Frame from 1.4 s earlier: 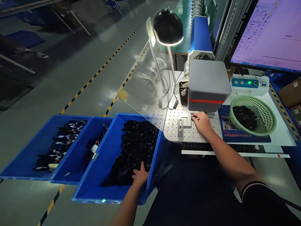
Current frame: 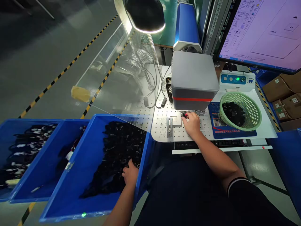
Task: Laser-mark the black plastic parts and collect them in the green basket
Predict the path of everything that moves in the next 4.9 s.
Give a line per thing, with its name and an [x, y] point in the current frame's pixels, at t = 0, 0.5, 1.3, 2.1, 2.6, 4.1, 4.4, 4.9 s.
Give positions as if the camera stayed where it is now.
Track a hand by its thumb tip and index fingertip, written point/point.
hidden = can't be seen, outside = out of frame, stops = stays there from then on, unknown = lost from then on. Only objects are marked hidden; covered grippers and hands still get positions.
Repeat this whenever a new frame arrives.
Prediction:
handful of black plastic parts: hidden hidden hidden hidden hidden [118, 169] [140, 162] [163, 162]
left hand: [140, 163]/[131, 161] [139, 165]/[134, 162] [137, 161]/[134, 164] [143, 159]/[135, 156] [144, 157]/[139, 157] [115, 164]/[121, 159] [139, 155]/[142, 154] [165, 152]/[168, 151]
right hand: [184, 117]/[184, 115] [183, 117]/[184, 115] [195, 150]/[190, 147] [199, 132]/[197, 131] [199, 126]/[197, 127] [229, 108]/[230, 104] [183, 141]/[181, 137] [174, 146]/[172, 144]

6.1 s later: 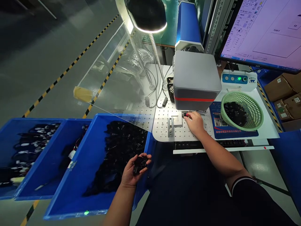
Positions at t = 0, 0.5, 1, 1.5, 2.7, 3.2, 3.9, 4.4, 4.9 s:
small black plastic part: hidden hidden hidden hidden hidden hidden [159, 157] [167, 156] [186, 117]
handful of black plastic parts: [140, 164] [140, 164] [139, 164] [142, 163] [142, 163] [146, 165] [156, 166] [164, 165] [143, 170]
left hand: [139, 156]/[144, 155] [139, 156]/[144, 155] [139, 156]/[144, 155] [143, 158]/[146, 154] [144, 158]/[145, 152] [148, 157]/[152, 153] [155, 153]/[166, 155] [165, 152]/[174, 154] [143, 158]/[149, 159]
right hand: [185, 117]/[185, 115] [185, 116]/[185, 115] [185, 117]/[185, 115] [193, 151]/[190, 146] [194, 126]/[193, 125] [189, 119]/[188, 117] [229, 111]/[233, 108] [169, 160]/[167, 156] [186, 117]/[185, 117]

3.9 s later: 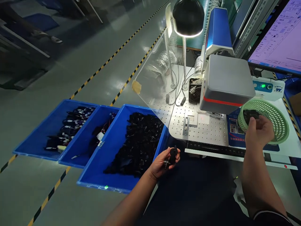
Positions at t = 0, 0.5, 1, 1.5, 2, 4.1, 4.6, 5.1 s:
small black plastic part: [174, 152] [182, 153] [201, 118] [201, 115] [201, 116] hidden hidden [199, 116]
handful of black plastic parts: [170, 159] [178, 161] [157, 161] [156, 161] [156, 161] [145, 161] [148, 158] hidden
left hand: [171, 147]/[179, 151] [180, 148]/[187, 152] [158, 150]/[163, 152] [157, 151]/[162, 153] [157, 151]/[162, 153] [148, 154]/[146, 156] [151, 157]/[149, 153] [156, 151]/[154, 150]
right hand: [250, 119]/[255, 116] [184, 157]/[182, 152] [202, 118]/[200, 118] stops

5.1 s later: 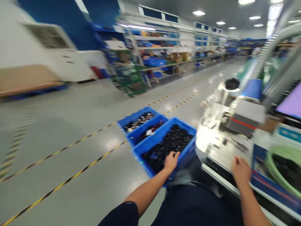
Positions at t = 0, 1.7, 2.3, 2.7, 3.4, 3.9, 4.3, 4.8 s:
small black plastic part: [225, 142] [262, 151] hidden hidden hidden hidden hidden hidden
small black plastic part: hidden hidden hidden [221, 155] [227, 141] stops

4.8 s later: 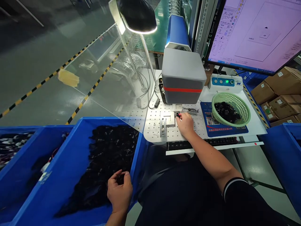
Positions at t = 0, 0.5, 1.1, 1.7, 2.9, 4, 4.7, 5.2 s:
right hand: [178, 117]/[178, 116] [178, 117]/[178, 116] [178, 117]/[178, 116] [189, 133]/[187, 130] [190, 137]/[187, 134] [196, 123]/[194, 123] [194, 122]/[192, 122] [177, 116]/[176, 115]

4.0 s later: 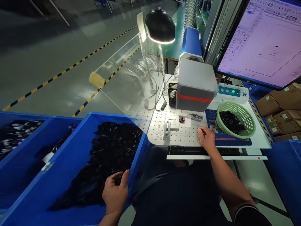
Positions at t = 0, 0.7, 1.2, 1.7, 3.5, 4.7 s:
left hand: [128, 171]/[121, 175] [127, 171]/[117, 172] [131, 174]/[124, 171] [161, 175]/[160, 166] [132, 175]/[122, 171] [131, 180]/[120, 171]
right hand: [200, 130]/[198, 130] [198, 128]/[196, 128] [182, 121]/[181, 119] unknown

